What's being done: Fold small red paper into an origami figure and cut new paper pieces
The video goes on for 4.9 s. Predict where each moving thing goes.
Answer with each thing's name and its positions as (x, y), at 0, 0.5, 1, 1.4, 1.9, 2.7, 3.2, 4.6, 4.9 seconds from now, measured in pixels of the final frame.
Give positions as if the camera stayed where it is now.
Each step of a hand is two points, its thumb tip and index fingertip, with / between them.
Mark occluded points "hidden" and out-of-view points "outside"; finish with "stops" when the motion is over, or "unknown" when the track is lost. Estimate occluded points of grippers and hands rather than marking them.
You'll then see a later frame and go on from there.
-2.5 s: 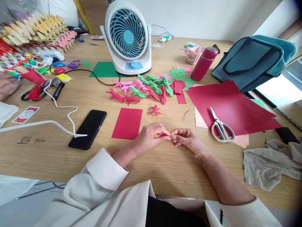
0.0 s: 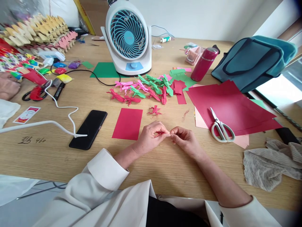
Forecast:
small red origami figure: (161, 133) (161, 134) (164, 136) (164, 136) (162, 135) (162, 137) (162, 135) (169, 131) (169, 131)
left hand: (171, 134)/(168, 136) (171, 135)/(169, 136) (173, 136)/(169, 138) (171, 134)/(168, 137) (170, 133)/(166, 136) (171, 134)/(167, 138) (169, 133)/(166, 136) (168, 131)/(167, 129) (168, 131)/(166, 130)
right hand: (169, 135)/(170, 138) (169, 135)/(171, 138) (172, 135)/(174, 140) (171, 134)/(173, 138) (170, 134)/(172, 135) (171, 134)/(173, 139) (177, 130)/(178, 135) (170, 133)/(171, 134) (169, 133)/(171, 129)

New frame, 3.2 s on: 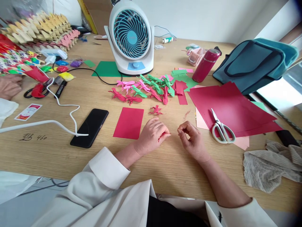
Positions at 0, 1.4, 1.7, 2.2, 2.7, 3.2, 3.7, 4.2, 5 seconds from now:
small red origami figure: (163, 135) (170, 131) (170, 131) (172, 132) (172, 133) (171, 133) (172, 131) (175, 131) (175, 132)
left hand: (170, 133)/(167, 136) (169, 131)/(168, 129) (169, 131)/(167, 130) (168, 132)/(171, 126) (167, 131)/(170, 130) (164, 132)/(168, 132) (164, 133)/(169, 135) (171, 131)/(170, 129) (171, 132)/(169, 134)
right hand: (178, 130)/(179, 135) (171, 133)/(172, 134) (170, 133)/(172, 129) (170, 132)/(171, 136) (169, 133)/(170, 138) (168, 134)/(170, 138) (170, 133)/(170, 135) (173, 132)/(172, 133) (171, 135)/(173, 133)

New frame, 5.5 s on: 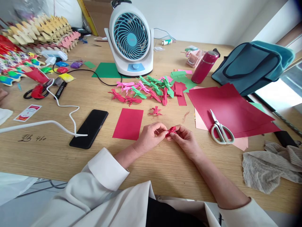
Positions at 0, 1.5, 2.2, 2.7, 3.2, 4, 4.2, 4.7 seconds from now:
left hand: (166, 132)/(167, 134) (167, 134)/(167, 135) (167, 134)/(166, 136) (166, 135)/(167, 136) (165, 135)/(165, 136) (170, 132)/(169, 133) (172, 134)/(169, 132) (168, 131)/(168, 124)
right hand: (170, 133)/(171, 133) (171, 133)/(171, 133) (170, 134)/(172, 134) (171, 133)/(172, 133) (170, 134)/(171, 134) (172, 134)/(172, 133) (172, 133)/(172, 132) (174, 131)/(175, 123)

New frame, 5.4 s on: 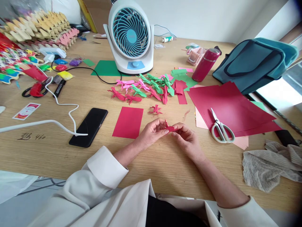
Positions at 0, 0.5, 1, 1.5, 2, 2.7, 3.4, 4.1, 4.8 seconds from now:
small red origami figure: (170, 129) (170, 130) (168, 131) (167, 132) (166, 134) (165, 135) (165, 136) (167, 134) (167, 133)
left hand: (172, 131)/(168, 128) (171, 133)/(168, 131) (170, 132)/(169, 132) (171, 132)/(166, 131) (172, 132)/(171, 131) (172, 132)/(170, 131) (172, 132)/(171, 133) (173, 133)/(169, 132) (171, 135)/(171, 135)
right hand: (173, 133)/(172, 131) (171, 133)/(171, 134) (171, 132)/(171, 133) (173, 132)/(172, 132) (174, 131)/(172, 131) (174, 131)/(172, 131) (173, 131)/(171, 131) (173, 131)/(175, 133) (173, 133)/(174, 137)

